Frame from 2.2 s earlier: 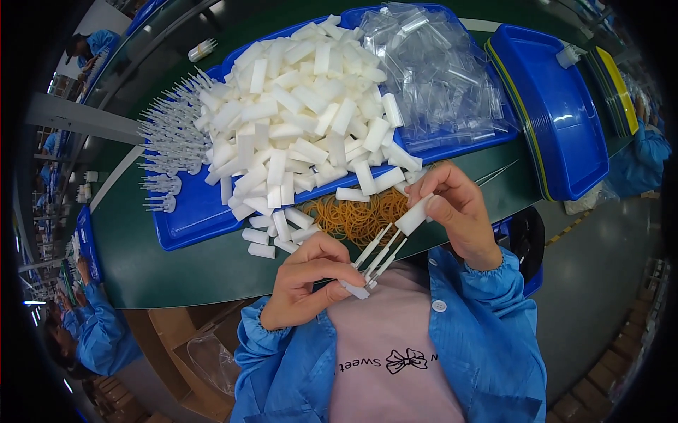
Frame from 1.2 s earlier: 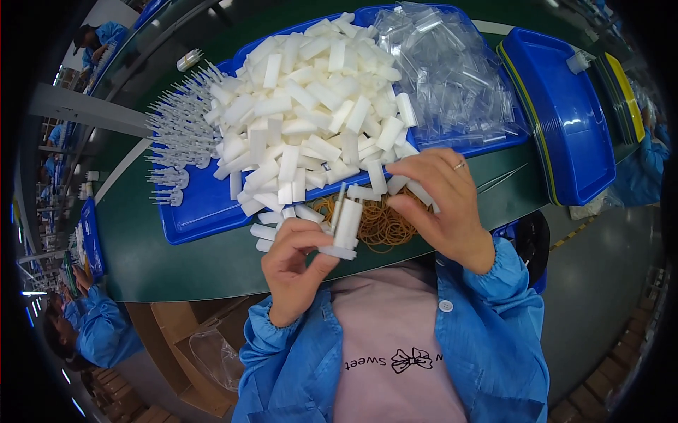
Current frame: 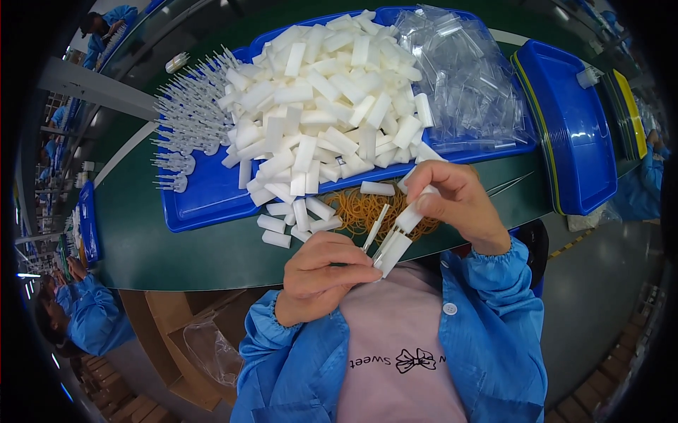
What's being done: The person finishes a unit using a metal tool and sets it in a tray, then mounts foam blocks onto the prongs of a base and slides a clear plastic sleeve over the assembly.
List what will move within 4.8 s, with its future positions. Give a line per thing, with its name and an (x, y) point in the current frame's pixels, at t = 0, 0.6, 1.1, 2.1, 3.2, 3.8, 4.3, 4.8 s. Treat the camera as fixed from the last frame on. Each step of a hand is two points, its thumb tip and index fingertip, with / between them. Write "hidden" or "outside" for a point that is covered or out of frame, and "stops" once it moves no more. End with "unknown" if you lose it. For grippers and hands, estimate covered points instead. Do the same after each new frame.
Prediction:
white pronged plastic base: (370, 259) (366, 250) (334, 241) (341, 255) (354, 249) (347, 249) (366, 266) (369, 267)
white foam block: (393, 254) (391, 247) (350, 223) (360, 246) (374, 232) (370, 233) (389, 251) (391, 254)
white foam block: (416, 209) (385, 237) (342, 219) (348, 237) (365, 227) (360, 227) (381, 246) hidden
white foam block: (377, 188) (377, 188) (379, 189) (389, 202) (357, 226) (352, 224) (370, 239) hidden
white foam block: hidden hidden hidden hidden (410, 183) (407, 182) (405, 193) (386, 234)
left hand: (360, 278)/(376, 270) (354, 273)/(376, 261) (325, 247)/(323, 232) (330, 264)/(343, 255) (343, 256)/(345, 232) (335, 254)/(338, 235) (352, 269)/(355, 253) (355, 269)/(362, 256)
right hand: (415, 200)/(411, 202) (400, 221)/(392, 219) (394, 193)/(397, 184) (400, 204)/(394, 195) (423, 191)/(411, 178) (432, 182)/(431, 175) (430, 194)/(421, 188) (411, 228)/(401, 220)

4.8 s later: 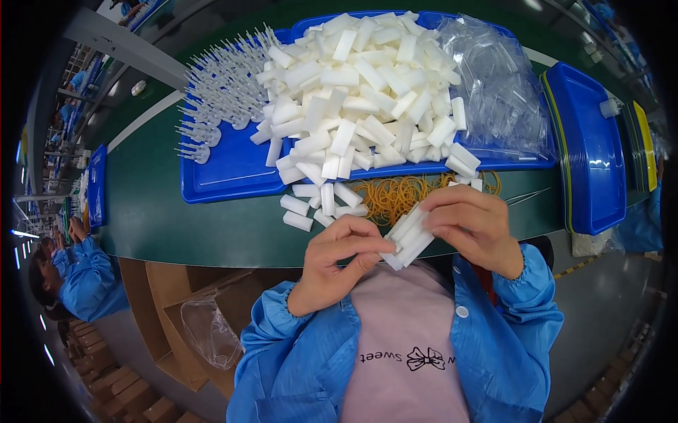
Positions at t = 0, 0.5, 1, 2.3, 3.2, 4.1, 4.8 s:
white pronged plastic base: (393, 257) (388, 251) (387, 243) (400, 275) (391, 280) (415, 271) (420, 226)
white foam block: (414, 225) (410, 241) hidden hidden hidden hidden hidden
white foam block: (461, 167) (461, 167) (459, 168) (433, 223) (408, 258) hidden hidden
left hand: (379, 258)/(388, 244) (378, 248)/(384, 224) (375, 243)/(378, 229) (387, 280)/(402, 273) (382, 288)/(389, 277) (401, 248)/(415, 207) (401, 243)/(414, 201)
right hand: (438, 222)/(431, 213) (425, 240)/(420, 218) (470, 165)/(477, 151) (440, 215)/(439, 194) (418, 255)/(421, 242) (431, 264)/(448, 211) (408, 266)/(405, 230)

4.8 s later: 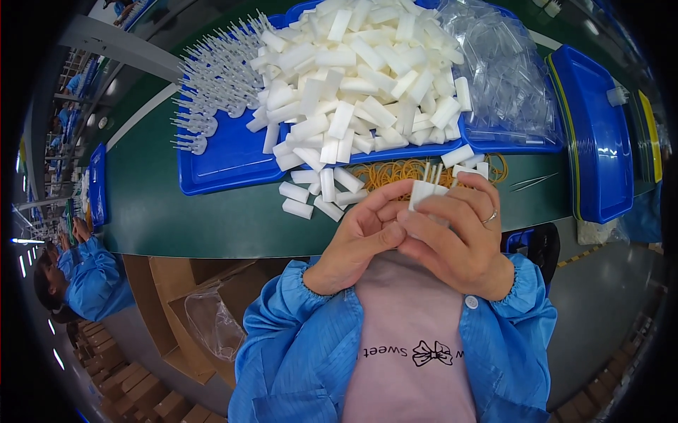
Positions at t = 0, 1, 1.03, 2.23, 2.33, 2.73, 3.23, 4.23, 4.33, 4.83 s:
white pronged plastic base: (424, 211) (394, 223) (394, 225) (386, 231) (385, 233) (383, 234) (378, 223) (381, 227) (380, 230) (376, 226)
clear plastic sleeve: hidden hidden hidden hidden hidden (494, 120) (503, 143) (443, 217) (440, 211) (434, 213)
left hand: (404, 230)/(417, 186) (369, 200)/(392, 183) (366, 199)/(392, 183) (369, 210)/(395, 183) (375, 225)/(392, 185) (377, 217)/(392, 183) (392, 231)/(391, 179) (406, 240)/(399, 190) (405, 241)/(399, 193) (404, 234)/(401, 191)
right hand: (412, 254)/(408, 216) (499, 180)/(509, 149) (508, 177)/(516, 153) (496, 146)/(495, 133) (489, 140)/(488, 125) (479, 127)/(487, 101) (499, 152)/(508, 121) (430, 233)/(464, 200) (430, 230)/(462, 195) (442, 222)/(454, 197)

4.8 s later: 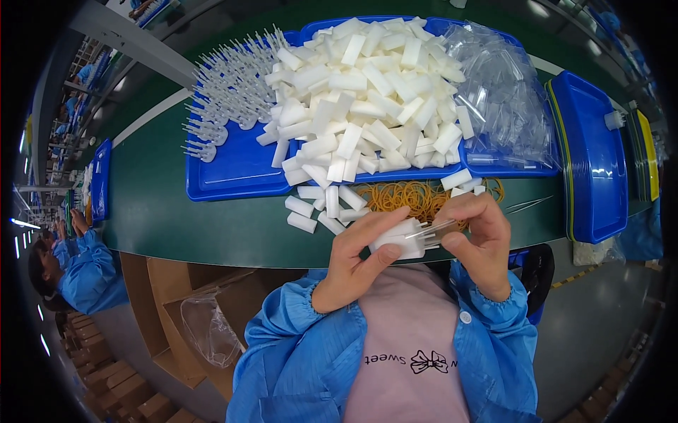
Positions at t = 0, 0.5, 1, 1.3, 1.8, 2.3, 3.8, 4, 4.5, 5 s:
white pronged plastic base: (377, 242) (386, 225) (395, 235) (389, 221) (390, 224) (389, 224) (399, 236) (394, 226) (396, 218) (401, 234)
clear plastic sleeve: (432, 232) (445, 225) (423, 241) (416, 227) (416, 229) (417, 228) hidden hidden hidden hidden
clear plastic sleeve: hidden hidden hidden hidden (492, 106) (494, 178) (467, 218) (458, 217) (454, 218) (430, 238)
left hand: (403, 251)/(403, 211) (384, 235)/(385, 196) (398, 249)/(395, 214) (393, 236)/(381, 190) (392, 237)/(378, 187) (394, 241)/(377, 192) (397, 254)/(418, 232) (403, 243)/(394, 204) (397, 237)/(394, 196) (404, 251)/(396, 211)
right hand: (440, 241)/(452, 217) (458, 228)/(470, 212) (432, 244)/(445, 231) (437, 229)/(446, 211) (480, 130)/(484, 106) (516, 175)/(504, 163) (472, 219)/(476, 202) (473, 216)/(478, 196) (468, 222)/(478, 205) (447, 239)/(455, 227)

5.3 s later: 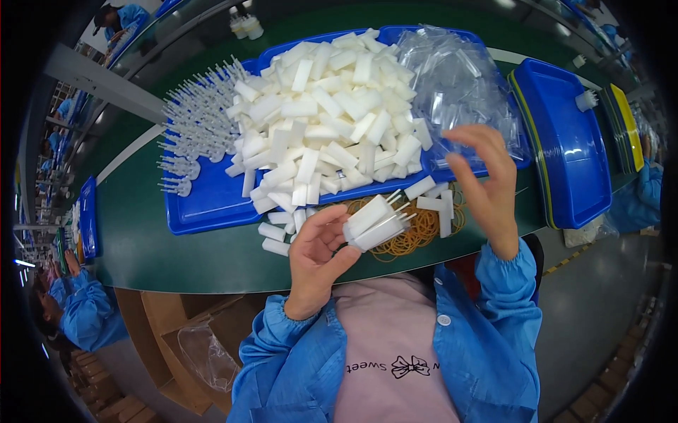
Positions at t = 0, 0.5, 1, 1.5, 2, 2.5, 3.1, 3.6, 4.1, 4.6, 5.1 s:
white pronged plastic base: (353, 235) (353, 235) (350, 239) (358, 242) (371, 251) (370, 251) (397, 265) (403, 265) (399, 259) (375, 247) (357, 237)
clear plastic sleeve: hidden (446, 110) (444, 174) (433, 210) (438, 220) (430, 224) (415, 216) (413, 225) (403, 240) (380, 225) hidden
clear plastic sleeve: hidden hidden hidden hidden hidden hidden hidden hidden hidden (478, 129) (445, 209)
left hand: (359, 253)/(344, 208) (357, 253)/(342, 207) (357, 259)/(340, 217) (365, 262)/(353, 224) (373, 269)/(385, 242) (372, 269)/(393, 246) (392, 246)/(411, 231) (393, 253)/(412, 232) (385, 250)/(406, 225) (368, 232)/(385, 209) (378, 252)/(369, 208)
right hand: (449, 164)/(446, 143) (444, 127)/(436, 110) (465, 199)/(452, 165) (450, 205)/(431, 192) (445, 202)/(444, 210) (428, 217)/(453, 213) (414, 237)/(414, 184) (398, 279)/(404, 180) (398, 268)/(384, 207) (461, 133)/(477, 118) (460, 211)/(451, 185)

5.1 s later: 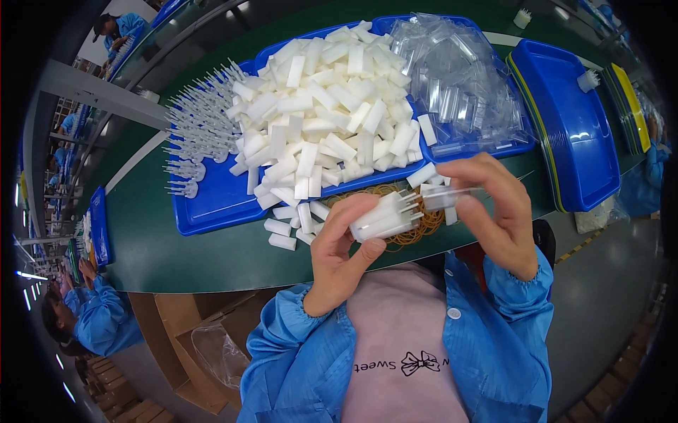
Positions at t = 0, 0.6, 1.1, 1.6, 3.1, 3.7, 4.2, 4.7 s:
white pronged plastic base: (359, 228) (355, 240) (358, 244) (359, 253) (402, 257) (409, 265) (387, 252) (384, 244)
clear plastic sleeve: (444, 195) (450, 213) (438, 222) (423, 236) (408, 234) (412, 240) (394, 230) (398, 228)
left hand: (381, 242)/(370, 199) (388, 261)/(371, 215) (390, 263)/(373, 219) (388, 272)/(378, 236) (407, 267)/(395, 199) (400, 263)/(410, 217) (368, 234)/(396, 210) (370, 236)/(390, 205)
right hand: (460, 196)/(448, 169) (456, 218)/(454, 199) (446, 228)/(442, 207) (431, 248)/(433, 217) (405, 272)/(403, 200) (408, 268)/(405, 207) (484, 134)/(496, 101) (500, 125)/(507, 102)

